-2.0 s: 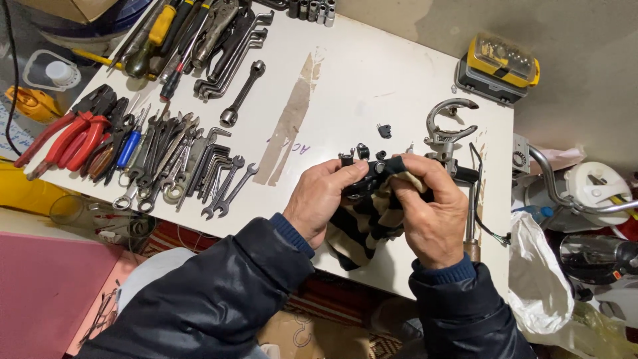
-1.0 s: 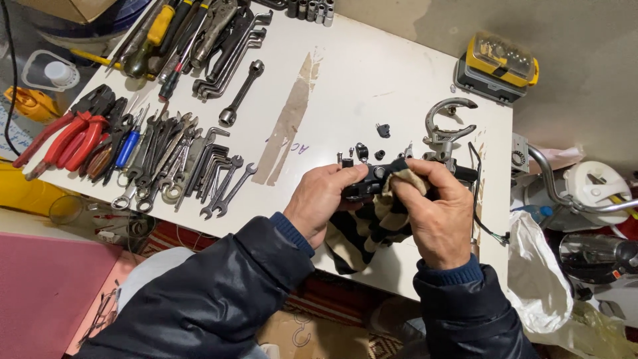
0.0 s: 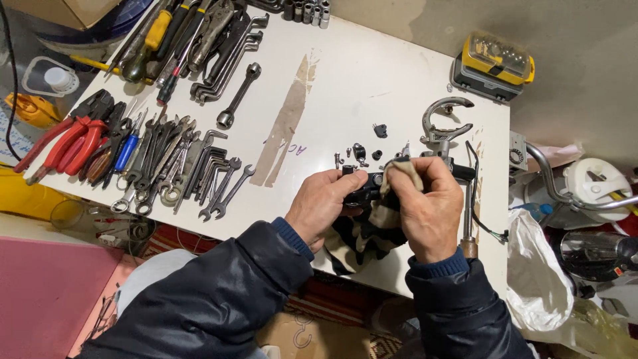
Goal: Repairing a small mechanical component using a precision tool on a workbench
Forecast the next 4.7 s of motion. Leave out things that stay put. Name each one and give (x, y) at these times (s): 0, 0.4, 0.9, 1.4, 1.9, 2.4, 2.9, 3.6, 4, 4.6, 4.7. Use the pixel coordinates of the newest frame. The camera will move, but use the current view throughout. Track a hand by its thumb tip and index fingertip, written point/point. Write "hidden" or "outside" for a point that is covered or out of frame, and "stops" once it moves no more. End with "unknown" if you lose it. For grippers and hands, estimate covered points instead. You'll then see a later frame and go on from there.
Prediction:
left hand: (365, 171)/(364, 183) (362, 158)/(357, 179) (375, 173)/(350, 164) (379, 177)/(352, 160) (379, 180)/(354, 164) (349, 145)/(351, 170) (371, 157)/(364, 176) (376, 165)/(367, 180) (357, 149)/(364, 172) (347, 139)/(363, 172) (346, 138)/(363, 172)
right hand: (390, 170)/(398, 168) (379, 177)/(381, 174) (377, 183)/(377, 180) (383, 191)/(382, 191) (382, 189)/(383, 194) (417, 167)/(422, 161) (376, 182)/(381, 181) (377, 188)/(377, 183) (415, 162)/(407, 165) (415, 167)/(406, 164) (405, 175)/(390, 174)

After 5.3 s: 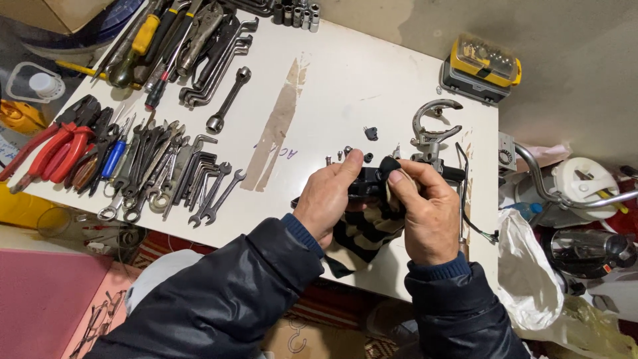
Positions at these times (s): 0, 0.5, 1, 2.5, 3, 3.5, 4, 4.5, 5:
black mechanical component: (366, 182) (373, 182) (378, 179) (389, 149) (391, 152) (395, 157) (387, 158) stops
black and beige striped cloth: (368, 223) (372, 226) (373, 225) (392, 207) (387, 209) (389, 208) (381, 210) stops
left hand: (361, 148)/(368, 182) (364, 148)/(378, 180) (369, 146)/(380, 180) (364, 119)/(386, 140) (377, 128)/(382, 145) (387, 136)/(380, 150) (368, 137)/(363, 154) (374, 133)/(378, 157) (377, 130)/(379, 154)
right hand: (393, 175)/(397, 162) (392, 178)/(399, 161) (406, 167)/(409, 159) (440, 152)/(445, 142) (415, 153)/(419, 144) (424, 154)/(421, 146) (403, 164)/(391, 167) (420, 157)/(410, 153) (412, 164)/(402, 157)

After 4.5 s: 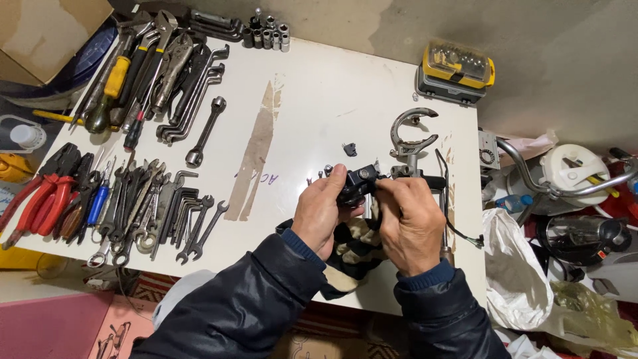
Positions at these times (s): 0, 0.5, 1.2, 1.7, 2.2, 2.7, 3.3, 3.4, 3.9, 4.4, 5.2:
black mechanical component: (358, 184) (360, 184) (365, 193) (358, 195) (358, 196) (361, 197) (359, 193) (360, 192) (364, 194) (360, 192) (352, 190)
black and beige striped cloth: (356, 245) (355, 246) (364, 245) (360, 248) (358, 248) (360, 246) (366, 238) (366, 238) (362, 247) (362, 246) (360, 243)
left hand: (341, 165)/(350, 184) (343, 163)/(351, 181) (357, 173)/(366, 191) (354, 174)/(359, 187) (358, 173)/(361, 180) (364, 181)/(363, 176) (351, 178)/(358, 182) (350, 178)/(358, 180) (362, 174)/(369, 187) (356, 179)/(365, 185) (351, 163)/(360, 183)
right hand: (386, 187)/(376, 184) (379, 193)/(368, 188) (395, 183)/(398, 171) (378, 193)/(375, 186) (387, 192)/(375, 185) (386, 191)/(377, 186) (405, 182)/(405, 173) (404, 182)/(405, 174) (391, 184)/(390, 174) (386, 186)/(387, 177) (382, 199)/(385, 176)

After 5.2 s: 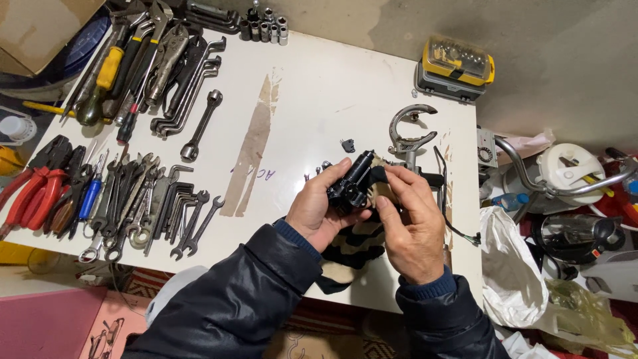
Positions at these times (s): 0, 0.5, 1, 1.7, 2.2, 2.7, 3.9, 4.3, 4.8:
black mechanical component: (351, 185) (353, 189) (357, 195) (351, 198) (356, 197) (358, 200) (366, 216) (370, 214) (357, 187)
black and beige striped cloth: (358, 239) (361, 232) (362, 234) (352, 241) (354, 239) (354, 240) (370, 241) (369, 242) (372, 230)
left hand: (350, 159)/(359, 179) (353, 162)/(361, 179) (362, 167)/(365, 187) (354, 163)/(358, 179) (354, 164)/(363, 182) (354, 167)/(362, 187) (364, 178)/(367, 202) (382, 185)/(373, 205) (344, 144)/(360, 179)
right hand: (381, 195)/(384, 172) (393, 187)/(405, 174) (388, 181)/(394, 173) (367, 197)/(365, 190) (375, 189)/(372, 185) (380, 185)/(375, 180) (396, 196)/(391, 191) (404, 182)/(398, 179) (414, 186)/(416, 175)

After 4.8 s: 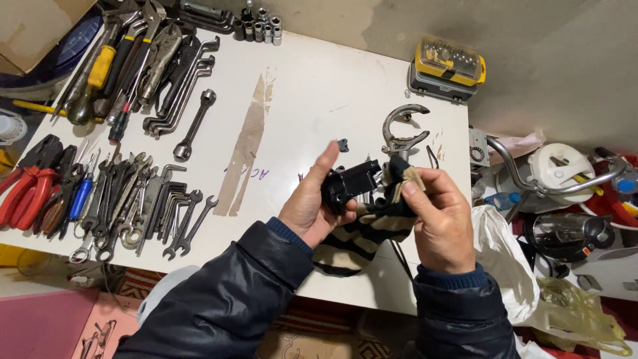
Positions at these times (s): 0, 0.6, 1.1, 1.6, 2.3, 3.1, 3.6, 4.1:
black mechanical component: (350, 184) (362, 192) (364, 188) (366, 194) (353, 195) (355, 201) (362, 201) (375, 204)
black and beige striped cloth: (365, 227) (358, 232) (360, 234) (357, 236) (357, 234) (354, 238) (358, 236) (364, 239)
left hand: (336, 141)/(352, 177) (364, 173)/(352, 179) (364, 170)/(351, 179) (368, 177)/(355, 185) (345, 152)/(353, 184) (349, 155)/(356, 191) (365, 166)/(356, 183) (370, 167)/(375, 189)
right hand: (406, 183)/(408, 172) (388, 194)/(393, 197) (392, 190)/(395, 189) (384, 195)/(389, 193) (391, 193)/(397, 183) (380, 195)/(385, 186) (380, 187)/(381, 183) (401, 178)/(401, 175)

